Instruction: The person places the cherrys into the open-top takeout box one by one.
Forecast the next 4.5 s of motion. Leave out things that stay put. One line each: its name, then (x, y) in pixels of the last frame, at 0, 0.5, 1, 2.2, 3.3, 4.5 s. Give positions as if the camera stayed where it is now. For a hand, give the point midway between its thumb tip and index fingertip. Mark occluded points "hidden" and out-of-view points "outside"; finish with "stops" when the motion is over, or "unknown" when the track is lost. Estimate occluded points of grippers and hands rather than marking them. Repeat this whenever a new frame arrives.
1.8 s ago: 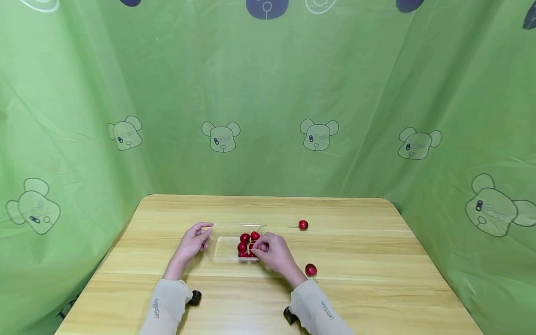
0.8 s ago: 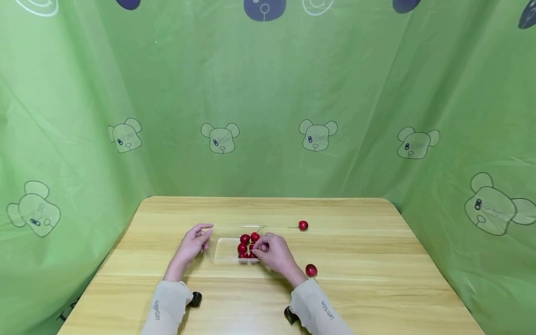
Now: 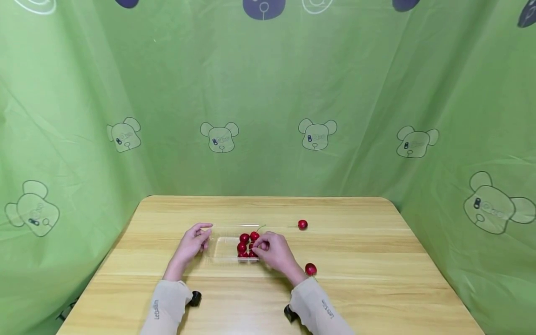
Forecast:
red cherry with stem: (311, 269) (311, 269) (311, 269) (309, 267) (304, 250) (280, 240)
right hand: (268, 248) (277, 243) (310, 246) (330, 271) (324, 250) (300, 235)

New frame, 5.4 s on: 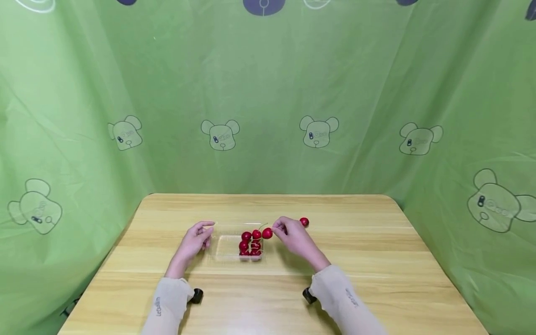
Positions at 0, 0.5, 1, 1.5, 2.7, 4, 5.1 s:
red cherry with stem: (267, 234) (252, 230) (241, 230) (239, 233) stops
right hand: (286, 229) (270, 226) (258, 226) (255, 230) (254, 233) (257, 226) (294, 211)

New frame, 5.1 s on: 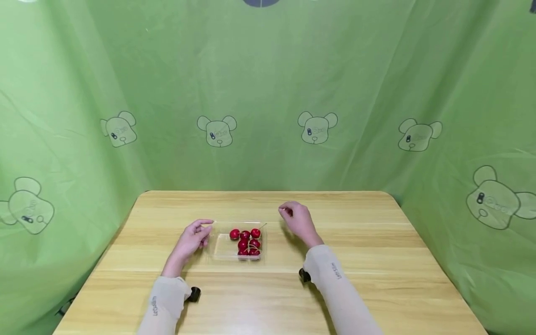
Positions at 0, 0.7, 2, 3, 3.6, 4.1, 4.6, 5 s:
red cherry with stem: (301, 219) (301, 219) hidden (288, 222) (279, 219) (272, 217) (262, 219) (251, 226)
right hand: (292, 209) (302, 218) (299, 221) (298, 212) (294, 210) (290, 207) (279, 209) (268, 215)

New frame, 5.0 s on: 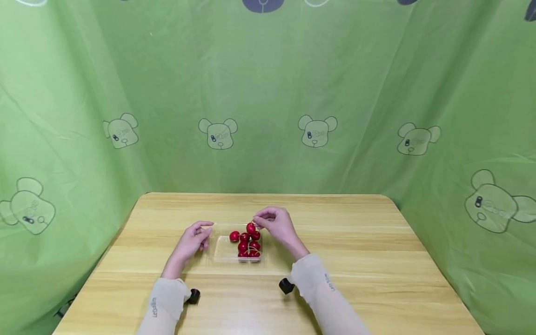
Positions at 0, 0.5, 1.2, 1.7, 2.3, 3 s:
red cherry with stem: (251, 228) (240, 236) (234, 241) (235, 242) stops
right hand: (268, 217) (255, 227) (248, 232) (250, 233) (257, 235) (258, 235)

